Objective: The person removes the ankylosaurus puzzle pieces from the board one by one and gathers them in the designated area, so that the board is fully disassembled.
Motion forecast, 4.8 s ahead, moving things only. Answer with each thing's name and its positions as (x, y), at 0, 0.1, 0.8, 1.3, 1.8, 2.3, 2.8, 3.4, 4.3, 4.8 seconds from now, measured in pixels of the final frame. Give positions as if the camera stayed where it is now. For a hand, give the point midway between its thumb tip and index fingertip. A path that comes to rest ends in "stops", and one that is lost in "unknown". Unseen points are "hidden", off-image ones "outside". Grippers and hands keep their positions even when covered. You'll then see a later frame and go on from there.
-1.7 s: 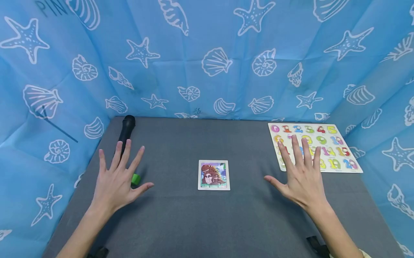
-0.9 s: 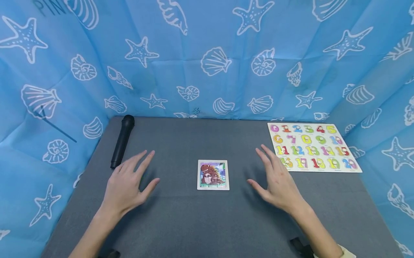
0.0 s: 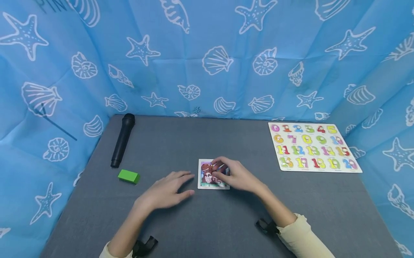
purple and red corner puzzle piece: (205, 166) (205, 166) (206, 166) (205, 167) (206, 166) (211, 164) (208, 164) (210, 163) (215, 161) (234, 161)
left hand: (198, 184) (201, 184) (209, 184) (209, 184) unknown
right hand: (217, 170) (214, 169) (208, 166) (209, 167) (210, 167) (211, 167) (209, 168) (209, 167) (220, 161) (239, 160)

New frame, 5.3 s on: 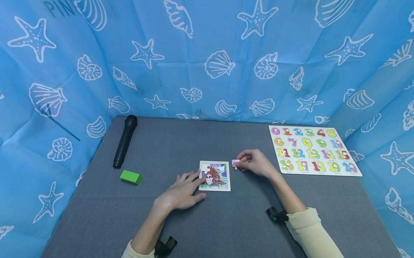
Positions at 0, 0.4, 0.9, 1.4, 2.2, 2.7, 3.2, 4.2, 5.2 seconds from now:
purple and red edge puzzle piece: (215, 167) (215, 167) (215, 167) (215, 167) (215, 167) (215, 166) (214, 166) (217, 164) (247, 162)
right hand: (241, 163) (241, 163) (242, 162) (234, 163) (213, 168) (213, 169) (214, 167) (217, 165) (250, 162)

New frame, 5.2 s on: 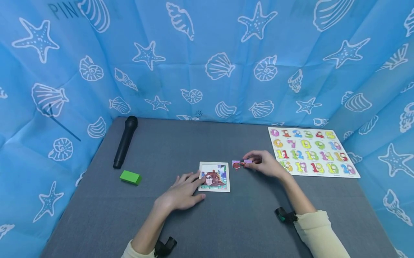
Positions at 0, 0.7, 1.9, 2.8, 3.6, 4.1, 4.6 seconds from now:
blue and green corner puzzle piece: (223, 168) (223, 168) (223, 168) (222, 168) (227, 164) (248, 162) (258, 164)
right hand: (249, 163) (249, 163) (234, 168) (223, 172) (228, 164) (249, 162) (260, 163)

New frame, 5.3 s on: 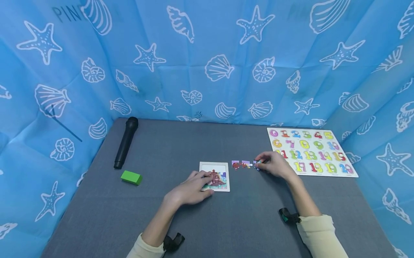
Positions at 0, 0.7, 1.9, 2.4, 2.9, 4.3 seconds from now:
dinosaur face puzzle piece: hidden hidden (205, 176) (207, 175) (207, 173) (237, 172)
left hand: (218, 184) (217, 186) (212, 195) (214, 197) stops
right hand: (259, 163) (257, 163) (211, 174) (207, 175) (208, 175) (239, 171)

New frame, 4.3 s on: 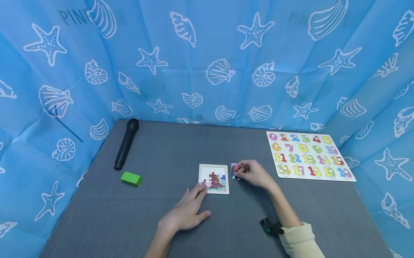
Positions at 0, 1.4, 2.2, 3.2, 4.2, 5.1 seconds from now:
red dinosaur body puzzle piece: (213, 178) (213, 178) (215, 177) (215, 174) (241, 176) (247, 175)
right hand: (239, 173) (223, 175) (217, 177) (218, 177) (245, 176) (251, 174)

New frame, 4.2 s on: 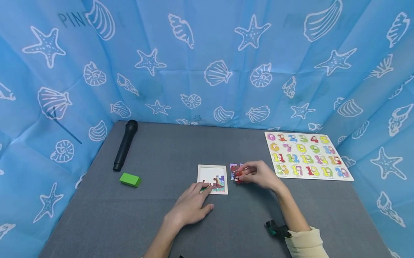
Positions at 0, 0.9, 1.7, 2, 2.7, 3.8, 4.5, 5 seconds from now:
dinosaur tail puzzle piece: (221, 179) (221, 179) (221, 179) (221, 179) (221, 178) (221, 178) (227, 174) (247, 173)
right hand: (243, 176) (249, 174) (247, 174) (239, 176) (221, 179) (221, 180) (228, 176) (248, 175)

